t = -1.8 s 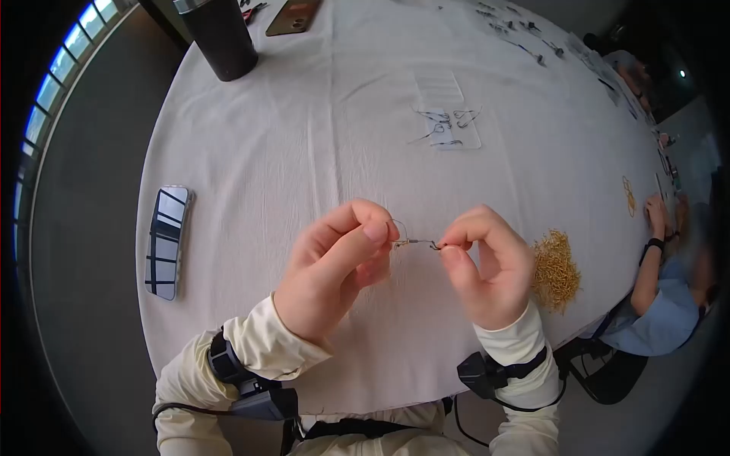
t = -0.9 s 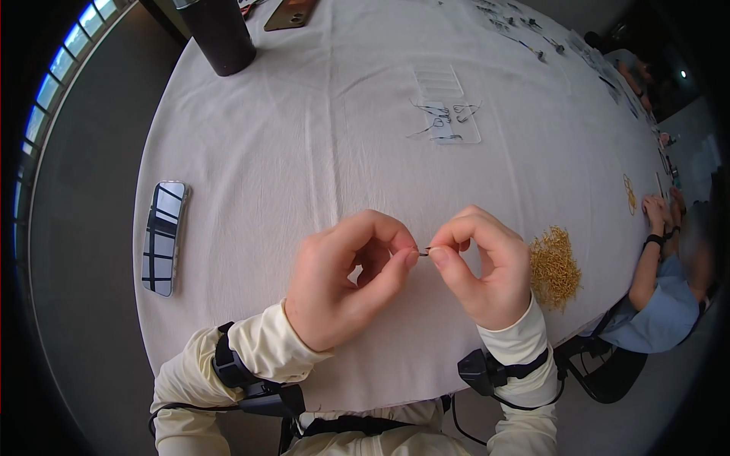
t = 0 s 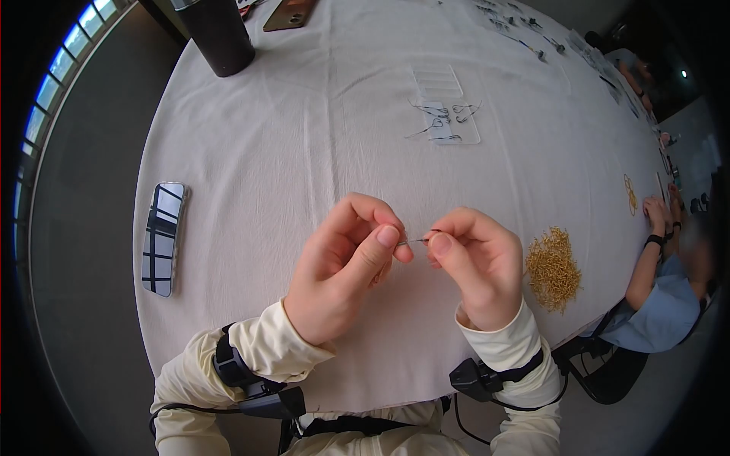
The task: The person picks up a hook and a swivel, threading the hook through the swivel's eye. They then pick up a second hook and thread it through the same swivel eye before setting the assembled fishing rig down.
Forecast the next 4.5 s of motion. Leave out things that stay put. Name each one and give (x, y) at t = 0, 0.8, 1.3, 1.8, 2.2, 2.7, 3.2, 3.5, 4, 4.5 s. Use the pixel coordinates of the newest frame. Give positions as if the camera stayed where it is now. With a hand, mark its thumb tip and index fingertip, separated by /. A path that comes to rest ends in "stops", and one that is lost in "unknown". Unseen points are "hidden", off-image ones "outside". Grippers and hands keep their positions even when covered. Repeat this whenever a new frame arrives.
gold swivel: hidden (391, 241) (386, 238) (397, 240) (405, 241) (416, 242) (426, 241) (420, 251) (411, 267) (419, 264)
dark fishing hook with cord loop: (424, 238) (434, 246) (429, 255) (427, 249) (422, 248) (424, 245) (422, 259) (426, 262) (433, 266) (430, 254)
left hand: (391, 230)/(394, 227) (376, 218)/(382, 221) (365, 232)/(373, 229) (390, 239)/(397, 244) (402, 239)/(407, 247) (401, 242)/(406, 243) (397, 239)/(401, 243) (406, 289)/(414, 288) (394, 255)/(392, 251) (409, 256)/(410, 254)
right hand: (433, 239)/(429, 240) (441, 248)/(444, 240) (440, 259)/(443, 254) (437, 249)/(442, 242) (426, 253)/(430, 247) (430, 250)/(436, 246) (430, 260)/(440, 258) (431, 267)/(441, 261) (432, 265)/(443, 261) (427, 258)/(435, 254)

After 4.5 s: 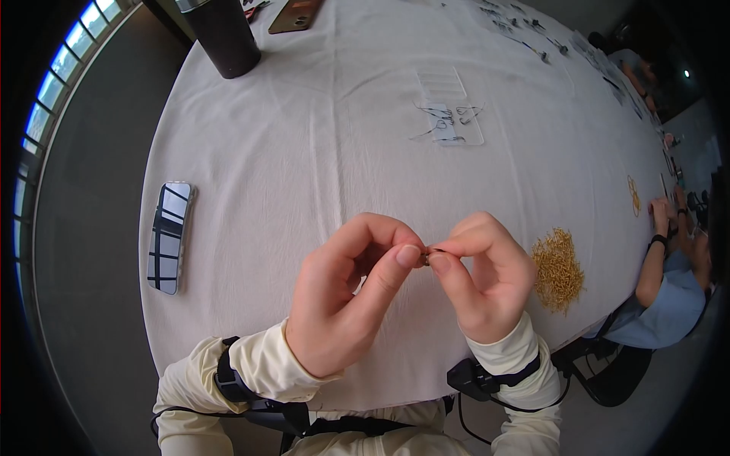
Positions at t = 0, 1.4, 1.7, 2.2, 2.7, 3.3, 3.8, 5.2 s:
dark fishing hook with cord loop: (433, 251) (422, 248) (422, 247) (428, 248) (437, 257) (426, 264) (426, 258) (449, 266)
left hand: (413, 252)/(414, 251) (406, 256)/(401, 248) (403, 256)/(401, 250) (414, 263)/(415, 254) (423, 267)/(421, 263) (406, 266)/(403, 264) (409, 265)/(406, 260) (415, 256)/(409, 255)
right hand: (430, 256)/(439, 251) (449, 269)/(446, 257) (449, 268)/(448, 254) (442, 264)/(452, 251) (450, 271)/(459, 261) (440, 261)/(448, 252) (441, 261)/(450, 258) (457, 269)/(466, 267)

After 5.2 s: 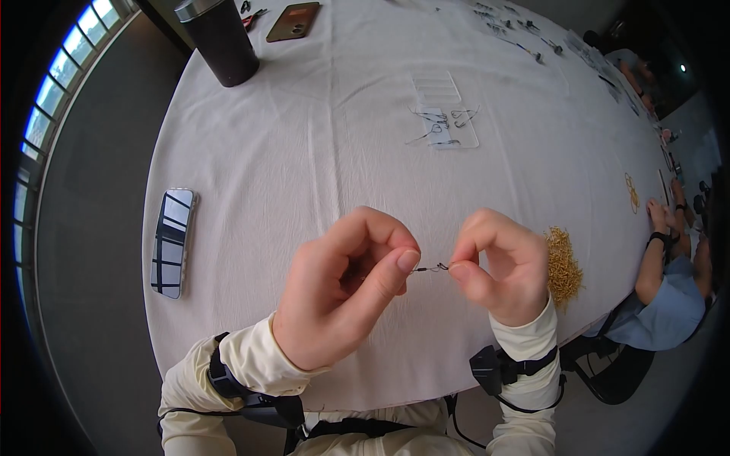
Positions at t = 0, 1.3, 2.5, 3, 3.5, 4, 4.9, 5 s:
gold swivel: hidden hidden hidden (406, 301) (406, 306) (395, 317) hidden hidden
dark fishing hook with cord loop: (441, 267) (427, 271) (422, 253) (424, 255) (432, 256) (431, 271) (427, 305) (426, 304)
left hand: (407, 258)/(402, 256) (414, 264)/(410, 268) (402, 258)/(401, 254) (405, 272)/(406, 263) (419, 273)/(422, 266) (419, 277)/(420, 282) (412, 303)/(414, 306) (415, 303)/(411, 303)
right hand: (450, 270)/(458, 267) (436, 271)/(444, 268) (422, 265)/(438, 262) (419, 275)/(444, 267) (424, 278)/(449, 267) (421, 300)/(438, 281) (430, 298)/(434, 285) (430, 296)/(436, 286)

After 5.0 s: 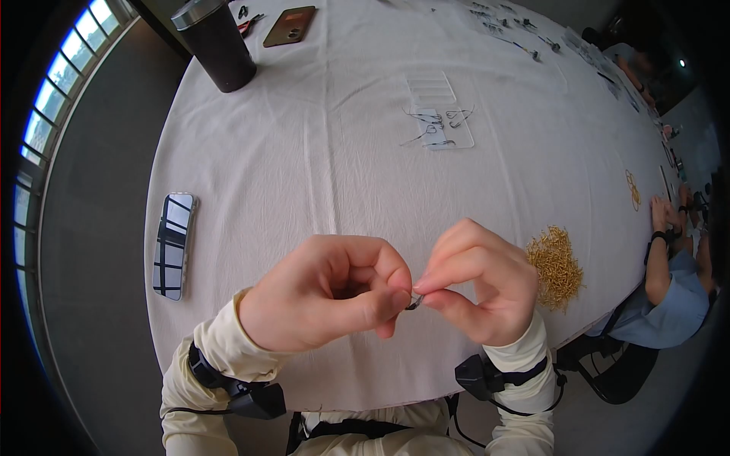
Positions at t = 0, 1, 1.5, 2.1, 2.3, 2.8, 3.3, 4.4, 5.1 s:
gold swivel: hidden hidden hidden hidden hidden hidden (428, 297) (421, 256) (437, 300)
dark fishing hook with cord loop: (415, 302) (418, 268) (425, 304) (457, 302) (466, 290) (484, 273) (475, 240) (499, 234) (431, 238)
left hand: (403, 300)/(400, 300) (410, 265)/(408, 267) (413, 290)/(416, 306) (428, 308)/(427, 305) (425, 307)/(426, 293) (431, 313)/(433, 294) (418, 304)/(419, 288) (391, 265)/(393, 263) (421, 307)/(428, 303)
right hand: (420, 294)/(424, 284) (425, 273)/(436, 269) (420, 292)/(423, 274) (451, 300)/(456, 291) (464, 290)/(469, 282) (490, 264)/(490, 264) (486, 224)/(484, 236) (512, 219)/(508, 228) (436, 227)/(437, 234)

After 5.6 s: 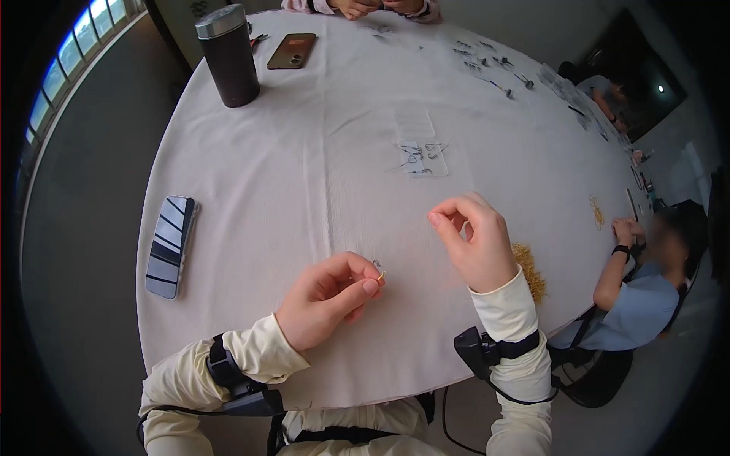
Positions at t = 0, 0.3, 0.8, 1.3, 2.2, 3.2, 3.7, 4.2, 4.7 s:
gold swivel: (380, 278) (376, 282) (379, 281) (374, 273) (367, 267) (369, 267) (369, 264) (374, 269) (380, 277)
dark fishing hook with cord loop: (433, 155) (433, 155) (428, 157) (420, 173) (408, 248) (409, 269) (408, 263) (390, 279) (386, 285)
left hand: (375, 282)/(377, 286) (370, 286)/(374, 287) (372, 287)/(378, 289) (367, 277)/(371, 279) (360, 271)/(363, 272) (365, 272)/(366, 274) (364, 269)/(366, 270) (368, 275)/(368, 272) (369, 286)/(371, 283)
right hand: (436, 217)/(438, 217) (454, 155)/(452, 151) (436, 158)/(439, 156) (426, 177)/(423, 173) (423, 264)/(424, 259) (426, 242)/(415, 238) (417, 247)/(412, 236) (393, 269)/(397, 265) (391, 275)/(394, 270)

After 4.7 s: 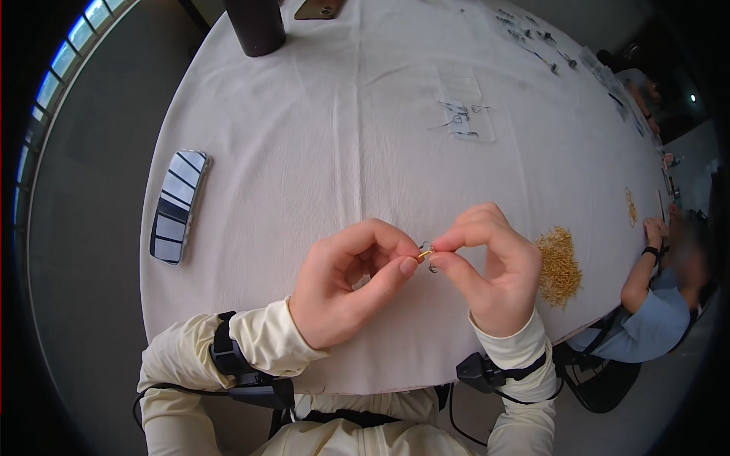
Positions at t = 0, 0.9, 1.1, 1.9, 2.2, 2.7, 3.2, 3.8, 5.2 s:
dark fishing hook with cord loop: (432, 268) (423, 272) (424, 258) (412, 271) (413, 270) (416, 268) (420, 265) (425, 262) hidden
left hand: (407, 266)/(409, 262) (412, 274)/(413, 254) (402, 268)/(407, 252) (407, 259)/(404, 251) (411, 258)/(408, 254) (402, 249)/(400, 246) (404, 258)/(408, 256) (403, 260)/(403, 253) (404, 262)/(401, 255)
right hand: (435, 254)/(442, 248) (429, 267)/(436, 256) (430, 262)/(435, 254) (419, 271)/(430, 263) (425, 271)/(430, 262) (426, 262)/(430, 257) (429, 262)/(436, 259) (440, 256)/(440, 257) (432, 260)/(436, 262)

